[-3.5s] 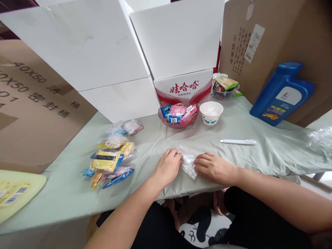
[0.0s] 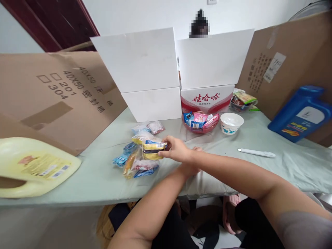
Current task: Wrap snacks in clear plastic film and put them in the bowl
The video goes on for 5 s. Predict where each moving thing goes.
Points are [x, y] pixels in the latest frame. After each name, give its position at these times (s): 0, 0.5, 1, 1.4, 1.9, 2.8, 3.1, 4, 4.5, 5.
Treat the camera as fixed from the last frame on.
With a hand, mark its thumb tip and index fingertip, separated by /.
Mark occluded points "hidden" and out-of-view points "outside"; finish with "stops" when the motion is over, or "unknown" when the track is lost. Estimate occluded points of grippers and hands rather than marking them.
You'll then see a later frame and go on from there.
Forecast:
yellow and blue snack packet: [153, 149] [216, 152] [221, 152] [223, 153] [220, 158] [223, 148] [222, 149] [224, 143] [192, 117] [189, 117]
clear plastic film: [151, 147] [214, 149] [221, 151] [224, 150] [223, 157] [220, 146] [221, 149] [217, 164] [218, 163] [209, 157]
white utility knife: [257, 153] [257, 153] [249, 151] [256, 153] [268, 157] stops
left hand: [202, 157]/[203, 159] [198, 149]/[198, 139] [209, 160]/[215, 152] [208, 160]/[213, 146] [217, 166]/[220, 148] [209, 157]/[213, 148] [206, 158]/[208, 157] [208, 177]/[205, 154] [208, 178]/[204, 154] [195, 172]/[194, 152]
right hand: [159, 155]/[162, 145] [229, 159]/[220, 157] [247, 151]/[243, 150] [237, 152]/[232, 150] [229, 159]/[222, 150] [230, 153]/[229, 142] [234, 172]/[232, 169] [225, 141]/[225, 136] [197, 104]/[201, 102] [221, 159]/[217, 153]

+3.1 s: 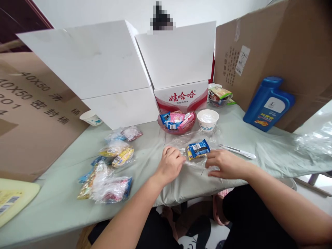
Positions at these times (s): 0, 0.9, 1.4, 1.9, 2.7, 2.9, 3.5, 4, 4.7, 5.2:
yellow and blue snack packet: [198, 149] [202, 142] [168, 119] [165, 120] stops
clear plastic film: [195, 151] [195, 166] [195, 164] [186, 160] [192, 163] [192, 163] [187, 155] [194, 154] [190, 156] [190, 157]
left hand: [182, 161]/[185, 160] [187, 181]/[184, 156] [187, 181]/[183, 156] [173, 177]/[172, 156] [169, 193]/[172, 196] [171, 175]/[170, 176] [164, 148]/[166, 144] [190, 171]/[189, 155] [167, 176]/[169, 177] [162, 160]/[162, 161]
right hand: [210, 172]/[208, 169] [202, 140]/[202, 135] [168, 105]/[174, 103] [197, 160]/[194, 154] [224, 179]/[220, 182] [217, 166]/[216, 168] [207, 143]/[207, 142] [214, 139]/[213, 136] [215, 171]/[212, 165] [220, 152]/[217, 154]

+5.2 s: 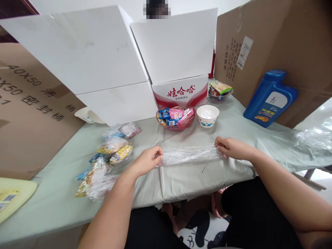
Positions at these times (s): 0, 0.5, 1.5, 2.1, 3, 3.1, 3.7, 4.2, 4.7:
clear plastic film: [190, 154] [189, 152] [202, 162] [195, 159] [197, 162] [197, 160] [198, 155] [200, 150] [203, 114]
left hand: [161, 156]/[161, 157] [162, 148]/[162, 146] [196, 194]/[208, 179] [192, 180]/[200, 170] [188, 171]/[195, 171] [188, 171]/[195, 169] [191, 171]/[197, 165] [184, 169]/[187, 167] [187, 170]/[187, 166]
right hand: [219, 148]/[216, 150] [214, 146]/[214, 143] [199, 140]/[196, 143] [195, 160]/[189, 157] [204, 156]/[199, 157] [202, 151]/[198, 150] [204, 146]/[201, 146] [208, 146]/[200, 148] [197, 108]/[201, 113]

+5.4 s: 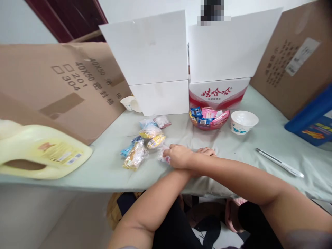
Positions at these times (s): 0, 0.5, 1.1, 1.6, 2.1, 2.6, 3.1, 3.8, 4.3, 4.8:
red and blue snack packet: [167, 156] [218, 148] [222, 150] [222, 149] [218, 150] [218, 152] [220, 150] [223, 150] [230, 137] [219, 105]
clear plastic film: [165, 155] [216, 147] [221, 148] [222, 146] [217, 147] [214, 149] [217, 147] [220, 162] [220, 167] [224, 164]
left hand: [213, 162]/[215, 161] [223, 165]/[228, 161] [215, 156]/[220, 141] [214, 155]/[217, 141] [210, 148]/[207, 148] [201, 139]/[200, 139] [205, 146]/[208, 142] [213, 164]/[215, 161] [207, 173]/[205, 147] [207, 174]/[205, 148]
right hand: [172, 159]/[165, 157] [227, 155]/[215, 152] [249, 148]/[243, 148] [242, 146]/[237, 147] [236, 146]/[229, 146] [234, 144]/[228, 140] [232, 147]/[229, 144] [233, 154]/[232, 154] [235, 138]/[226, 131] [226, 100]/[226, 97]

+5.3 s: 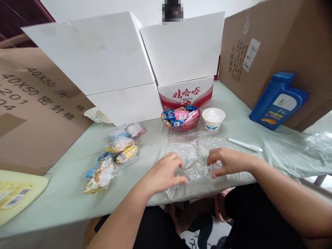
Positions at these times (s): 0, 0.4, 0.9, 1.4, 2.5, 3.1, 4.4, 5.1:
clear plastic film: [193, 159] [196, 159] [194, 159] [194, 157] [192, 154] [191, 150] [185, 147] [191, 149]
left hand: [185, 181]/[182, 169] [172, 186]/[175, 189] [174, 154]/[173, 154] [168, 151]/[170, 152] [191, 171]/[189, 149] [163, 164]/[166, 165] [160, 146]/[160, 142] [178, 159]/[179, 156]
right hand: [213, 177]/[208, 168] [229, 182]/[226, 186] [215, 148]/[213, 150] [214, 143]/[212, 145] [199, 173]/[194, 150] [221, 157]/[220, 159] [196, 163]/[192, 146] [217, 155]/[213, 153]

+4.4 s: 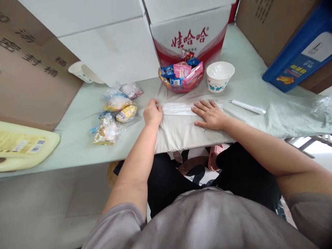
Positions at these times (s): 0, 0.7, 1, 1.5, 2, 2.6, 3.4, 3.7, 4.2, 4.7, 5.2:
clear plastic film: [184, 109] [191, 109] [183, 109] [188, 122] [188, 122] [198, 121] [197, 112] [197, 112] [197, 109] [224, 54] [227, 69]
left hand: [158, 107]/[158, 103] [177, 119]/[179, 117] [200, 129]/[203, 121] [182, 120]/[181, 121] [182, 118]/[185, 115] [195, 124]/[202, 118] [195, 119]/[200, 116] [195, 121]/[197, 117] [196, 119]/[199, 120] [216, 65]/[218, 66] [214, 79]/[213, 74]
right hand: [194, 123]/[192, 109] [217, 116]/[213, 115] [209, 128]/[208, 127] [197, 132]/[189, 112] [197, 129]/[188, 118] [202, 131]/[202, 133] [199, 108]/[201, 109] [199, 108]/[197, 108] [197, 113]/[195, 106] [203, 114]/[205, 110] [217, 107]/[218, 103]

